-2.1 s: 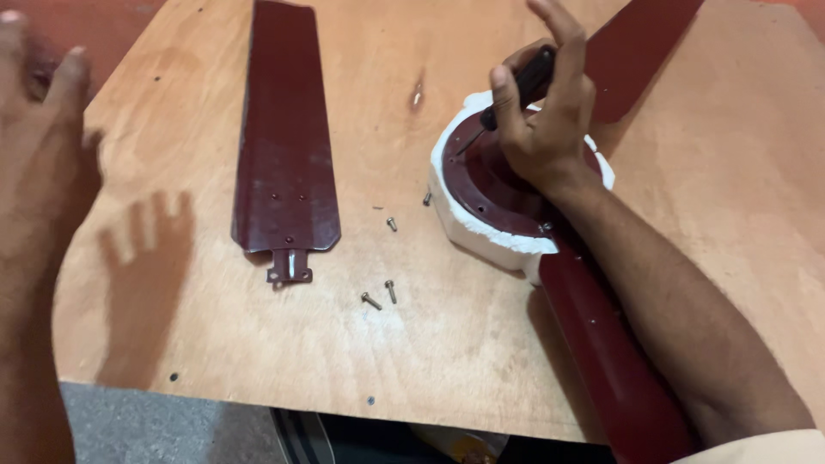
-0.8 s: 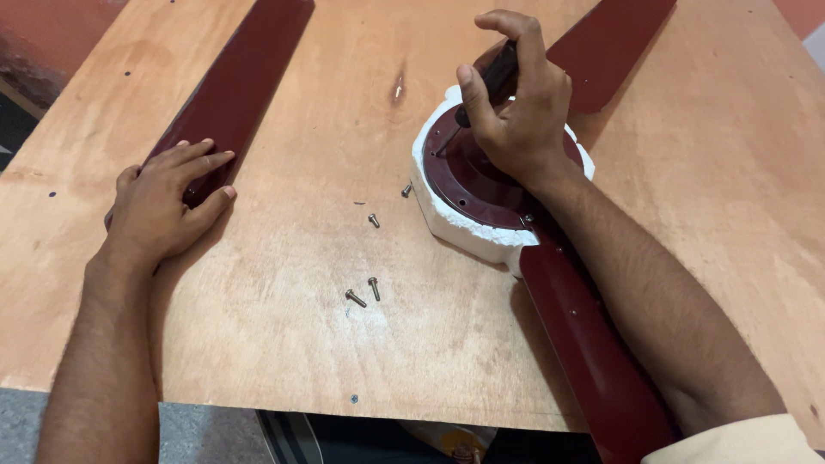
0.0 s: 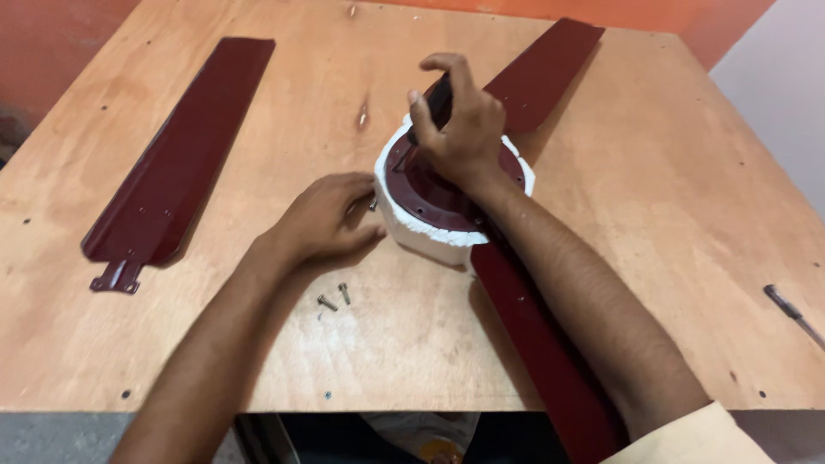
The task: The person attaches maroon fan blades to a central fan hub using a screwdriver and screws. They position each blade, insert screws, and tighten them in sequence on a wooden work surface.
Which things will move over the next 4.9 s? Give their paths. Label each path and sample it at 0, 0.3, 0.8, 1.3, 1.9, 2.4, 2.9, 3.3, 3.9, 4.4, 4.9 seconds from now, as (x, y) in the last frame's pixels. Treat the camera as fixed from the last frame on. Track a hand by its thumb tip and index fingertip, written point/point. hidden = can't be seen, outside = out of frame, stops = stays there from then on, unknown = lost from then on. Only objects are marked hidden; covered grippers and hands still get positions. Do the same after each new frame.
black-handled screwdriver: (431, 111) (428, 112) (427, 111) (424, 111) (434, 109) (431, 102) (442, 127) (527, 117) (511, 114) (495, 110) (455, 118)
maroon fan hub with two blades on foam base: (451, 180) (451, 180) (451, 180) (451, 180) (452, 180) (442, 180) (459, 206) (513, 182) (514, 186) (494, 196) (494, 196)
short metal screw: (373, 205) (384, 236) (384, 236) (384, 236) (384, 236) (384, 236) (384, 236) (384, 236) (384, 236) (384, 236) hidden
left hand: (381, 232)/(376, 191) (363, 274)/(364, 244) (409, 309)/(410, 257) (372, 262)/(368, 255) (431, 205)/(440, 120) (432, 114)/(433, 114) (416, 142)/(412, 136) (443, 281)/(425, 181) (374, 176)/(374, 112) (343, 206)/(341, 175) (364, 262)/(362, 249)
right hand: (413, 91)/(428, 61) (412, 95)/(426, 68) (410, 94)/(424, 67) (407, 94)/(420, 68) (421, 89)/(429, 61) (418, 81)/(430, 56) (427, 105)/(435, 86) (518, 87)/(529, 82) (505, 84)/(517, 82) (490, 74)/(498, 70) (450, 88)/(467, 80)

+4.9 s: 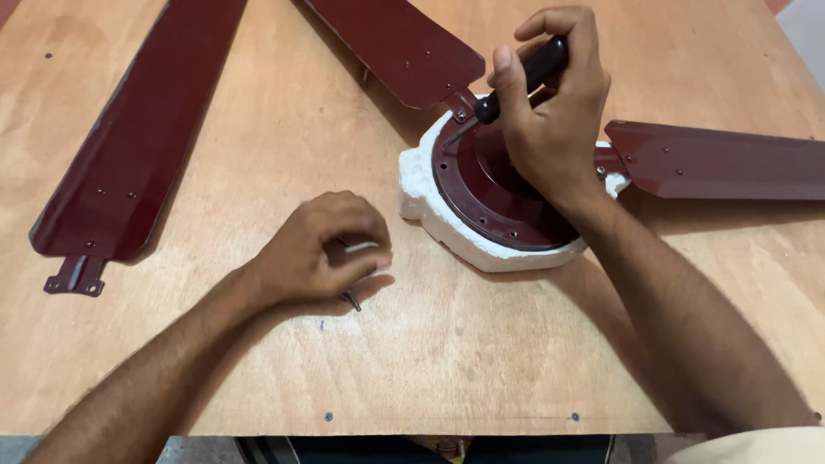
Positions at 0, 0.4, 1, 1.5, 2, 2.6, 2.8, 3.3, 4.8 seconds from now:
black-handled screwdriver: (511, 88) (530, 76) (530, 88) (542, 90) (538, 74) (527, 75) (532, 75) (527, 84) (497, 78)
left hand: (385, 257)/(381, 240) (457, 221)/(431, 140) (461, 261)/(432, 193) (469, 271)/(447, 213) (415, 208)/(394, 191) (406, 213)/(406, 195) (414, 229)/(422, 206) (415, 210)/(425, 204) (410, 188)/(425, 209)
right hand: (508, 48)/(531, 37) (530, 30)/(553, 30) (514, 52)/(544, 40) (536, 48)/(558, 32) (541, 72)/(581, 22) (520, 67)/(559, 29) (525, 66)/(558, 16) (518, 74)/(543, 17) (470, 96)/(526, 19)

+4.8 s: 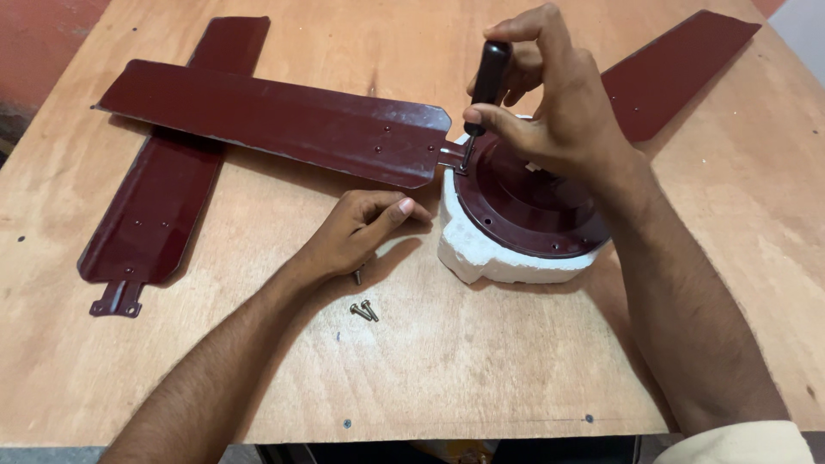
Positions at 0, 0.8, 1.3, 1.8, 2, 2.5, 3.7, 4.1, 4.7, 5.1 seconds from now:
black-handled screwdriver: (485, 95) (476, 96) (473, 87) (490, 78) (494, 82) (496, 82) (492, 82) (492, 86) (493, 89) (492, 79)
left hand: (411, 203)/(428, 223) (456, 115)/(473, 88) (480, 124)/(461, 101) (478, 123)/(480, 89) (474, 126)/(485, 93) (475, 127)/(483, 98) (474, 129)/(485, 90) (481, 121)/(472, 109) (478, 127)/(476, 101) (472, 127)/(480, 95)
right hand: (462, 114)/(506, 41) (464, 105)/(479, 50) (471, 92)/(470, 34) (469, 84)/(494, 24) (475, 86)/(512, 26) (471, 92)/(520, 30) (463, 105)/(517, 18) (466, 112)/(523, 16) (466, 117)/(520, 32) (479, 103)/(525, 24)

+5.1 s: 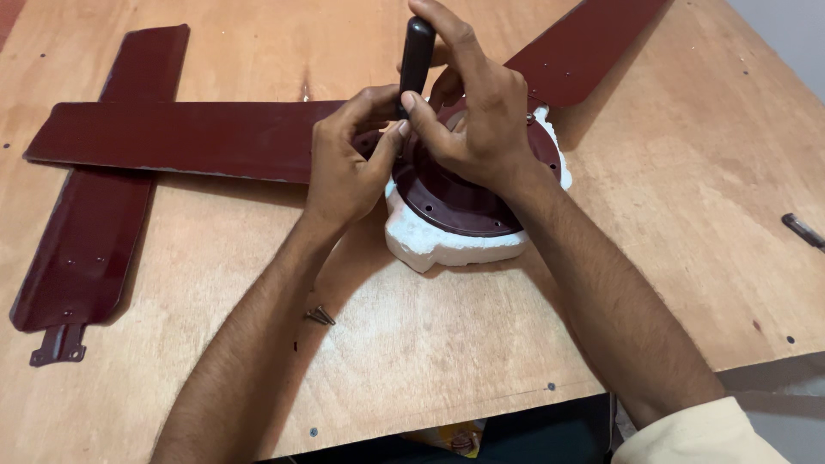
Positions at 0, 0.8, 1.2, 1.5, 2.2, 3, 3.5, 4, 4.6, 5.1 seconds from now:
right hand: (403, 100)/(431, 14) (386, 110)/(425, 13) (404, 104)/(431, 12) (405, 99)/(434, 10) (401, 104)/(434, 16) (392, 105)/(434, 8) (390, 113)/(430, 13) stops

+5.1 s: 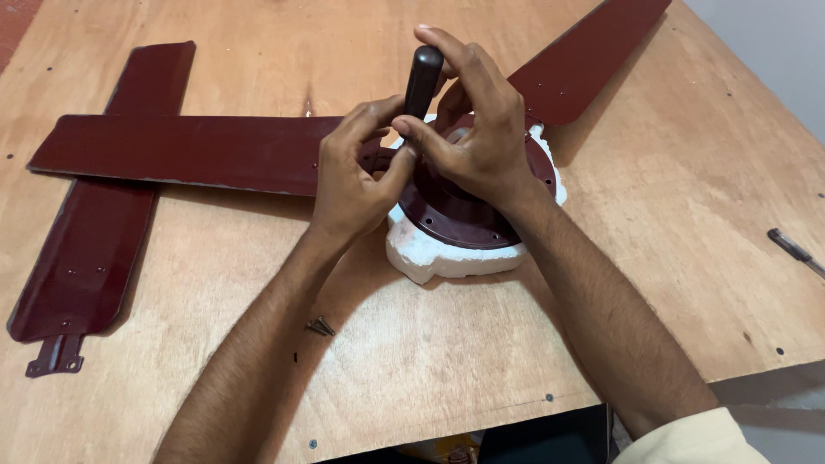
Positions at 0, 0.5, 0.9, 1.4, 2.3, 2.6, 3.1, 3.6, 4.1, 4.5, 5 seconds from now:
left hand: (406, 143)/(406, 100) (401, 141)/(404, 96) (405, 144)/(408, 100) (404, 139)/(410, 101) (404, 150)/(400, 106) (404, 141)/(401, 105) (407, 138)/(396, 116) (401, 137)/(399, 112) (402, 138)/(402, 107) stops
right hand: (393, 130)/(432, 36) (391, 124)/(427, 37) (392, 124)/(425, 33) (400, 118)/(437, 31) (395, 121)/(434, 29) (402, 113)/(440, 30) (387, 130)/(420, 33) (398, 119)/(436, 29) stops

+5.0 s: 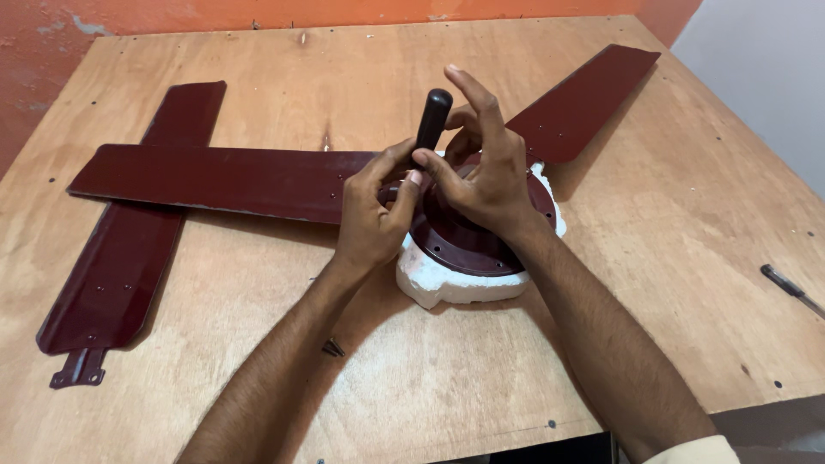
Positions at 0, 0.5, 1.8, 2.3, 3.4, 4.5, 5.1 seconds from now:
left hand: (416, 173)/(418, 136) (419, 172)/(419, 136) (424, 177)/(421, 144) (417, 176)/(421, 143) (418, 180)/(420, 153) (422, 185)/(423, 166) (419, 183)/(422, 163)

